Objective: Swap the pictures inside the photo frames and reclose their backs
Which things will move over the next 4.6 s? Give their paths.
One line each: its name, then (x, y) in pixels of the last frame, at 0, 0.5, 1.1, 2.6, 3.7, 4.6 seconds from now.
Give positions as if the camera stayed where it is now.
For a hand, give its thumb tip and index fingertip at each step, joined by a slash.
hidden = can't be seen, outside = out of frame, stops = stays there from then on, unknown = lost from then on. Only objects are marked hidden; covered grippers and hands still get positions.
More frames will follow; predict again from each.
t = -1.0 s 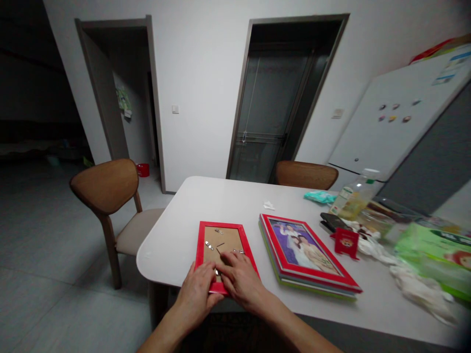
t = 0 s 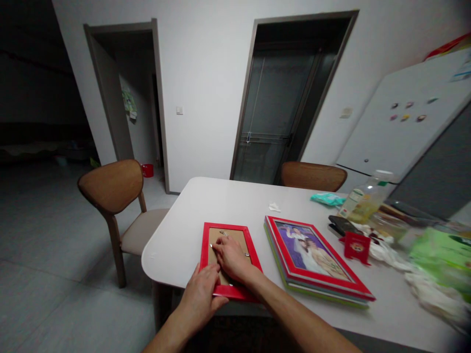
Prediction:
red photo frame (couple in red dress and dark suit): (229, 259) (230, 260) (229, 262) (230, 267) (259, 237) (316, 248)
left hand: (224, 300)/(223, 269) (225, 303)/(224, 276) (222, 305)/(221, 271) (232, 317)/(234, 284) (276, 265)/(249, 234) (303, 272)/(282, 247)
right hand: (215, 248)/(213, 252) (220, 238)/(217, 238) (224, 229)/(226, 231) (224, 233)/(226, 234) (268, 244)/(260, 235) (347, 252)/(334, 246)

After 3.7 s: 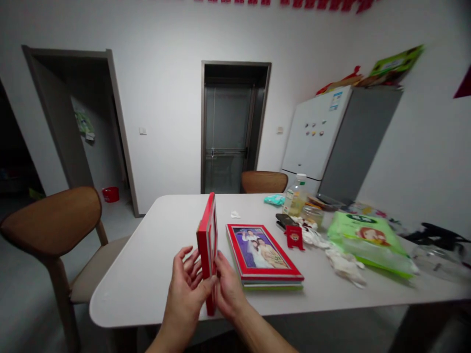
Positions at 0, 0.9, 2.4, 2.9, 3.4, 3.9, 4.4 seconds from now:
red photo frame (couple in red dress and dark suit): (208, 250) (262, 249) (203, 219) stops
wedding photo of couple in red dress and dark suit: hidden (263, 245) (205, 217) stops
left hand: (211, 274)/(194, 250) (250, 274)/(235, 254) (194, 247)/(185, 239) (217, 219)/(203, 199) (222, 222)/(205, 198) (183, 194)/(196, 218) (198, 219)/(197, 224)
right hand: (216, 255)/(211, 248) (282, 246)/(276, 243) (234, 225)/(232, 220) (221, 218)/(222, 199) (217, 223)/(218, 200) (213, 194)/(208, 218) (210, 217)/(213, 223)

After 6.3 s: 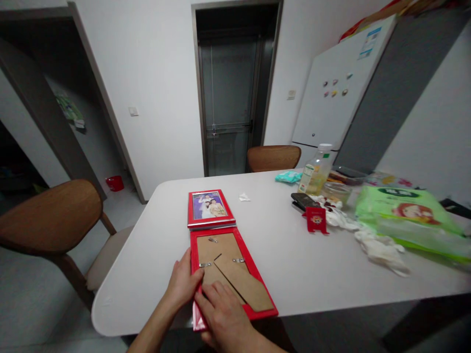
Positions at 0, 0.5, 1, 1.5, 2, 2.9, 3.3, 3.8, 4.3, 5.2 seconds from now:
brown backing board with stand: (227, 270) (220, 269) (222, 270) (217, 269) (217, 265) (217, 273) (218, 274) (217, 275) (220, 277) (162, 287)
left hand: (201, 269)/(198, 246) (201, 278)/(191, 254) (198, 282)/(193, 255) (198, 282)/(192, 256) (198, 282)/(191, 256) (196, 284)/(190, 257) (197, 282)/(191, 258) (200, 279)/(193, 260) (201, 283)/(197, 262) (154, 279)/(157, 275)
right hand: (202, 331)/(194, 293) (232, 276)/(224, 265) (239, 257)/(236, 257) (231, 286)/(222, 282) (220, 296)/(214, 295) (210, 244)/(210, 245) (214, 256)/(214, 246) (226, 274)/(222, 268) (230, 276)/(227, 274) (241, 258)/(241, 243)

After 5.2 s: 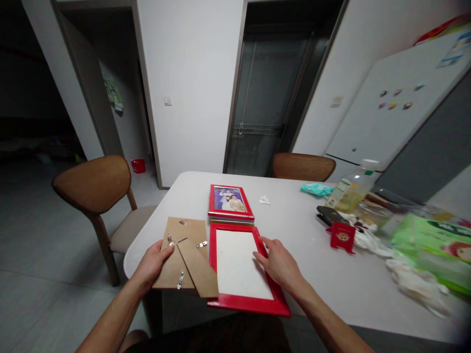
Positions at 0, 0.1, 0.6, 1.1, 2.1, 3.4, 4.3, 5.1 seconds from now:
brown backing board with stand: (185, 255) (181, 258) (173, 257) (173, 257) (173, 257) (173, 257) (173, 257) (176, 262)
wedding photo of couple in red dress and dark suit: (241, 263) (241, 263) (244, 262) (218, 245) (205, 261) (253, 260) (238, 257) (237, 259)
left hand: (178, 247)/(179, 245) (174, 249)/(175, 247) (201, 255)/(197, 235) (213, 256)/(215, 233) (196, 286)/(195, 265) (233, 285)/(222, 255) (220, 313)/(225, 283) (158, 298)/(162, 268)
right hand: (258, 250)/(258, 238) (261, 253)/(261, 238) (265, 251)/(265, 232) (264, 245)/(267, 229) (263, 249)/(261, 242) (265, 244)/(261, 236) (247, 239)/(247, 236) (199, 272)/(199, 256)

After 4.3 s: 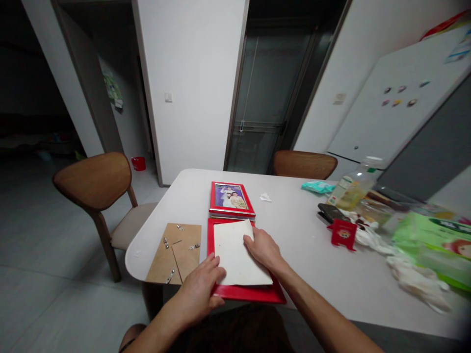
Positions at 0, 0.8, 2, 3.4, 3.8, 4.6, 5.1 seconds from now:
brown backing board with stand: (177, 253) (177, 257) (235, 254) (234, 252) (233, 252) (230, 253) (232, 257)
left hand: (221, 307)/(226, 278) (160, 293)/(163, 264) (223, 285)/(226, 272) (228, 302)/(224, 279) (229, 299)/(224, 281) (225, 304)/(224, 272) (225, 304)/(223, 274)
right hand: (247, 236)/(248, 233) (200, 267)/(200, 252) (254, 282)/(245, 264) (240, 289)/(229, 280) (237, 300)/(230, 285) (217, 253)/(211, 253) (223, 225)/(227, 229)

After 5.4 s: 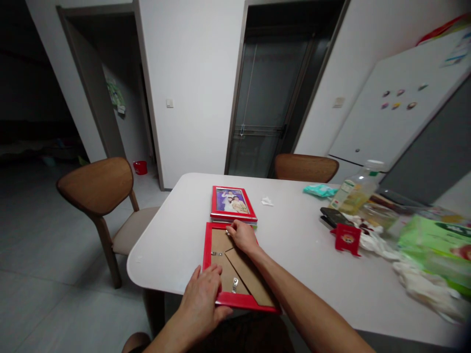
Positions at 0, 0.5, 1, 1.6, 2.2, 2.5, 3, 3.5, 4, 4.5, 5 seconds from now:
red photo frame (couple in red dress and dark suit): (235, 263) (243, 262) (289, 252) (304, 256) stops
brown backing board with stand: (234, 263) (244, 259) hidden hidden hidden hidden hidden hidden hidden hidden hidden
wedding photo of couple in red dress and dark suit: hidden hidden (290, 248) (304, 253) stops
red photo frame with purple picture: (233, 203) (233, 203) (233, 203) (233, 203) (232, 200) (230, 218) (231, 255) (230, 269) (230, 265) (233, 265) (230, 260)
left hand: (229, 316)/(226, 286) (253, 308)/(258, 290) (284, 268)/(267, 234) (295, 286)/(291, 262) (228, 229)/(222, 227) (221, 224)/(222, 223) (240, 299)/(255, 272) (255, 315)/(263, 295) (250, 315)/(256, 292) (223, 313)/(218, 290) (223, 312)/(218, 287)
right hand: (230, 226)/(231, 230) (272, 242)/(267, 238) (304, 247)/(304, 237) (321, 243)/(318, 240) (235, 219)/(233, 213) (233, 242)/(228, 234) (260, 235)/(244, 229) (253, 262)/(247, 245) (254, 261)/(249, 250) (249, 254)/(243, 252) (229, 285)/(224, 288)

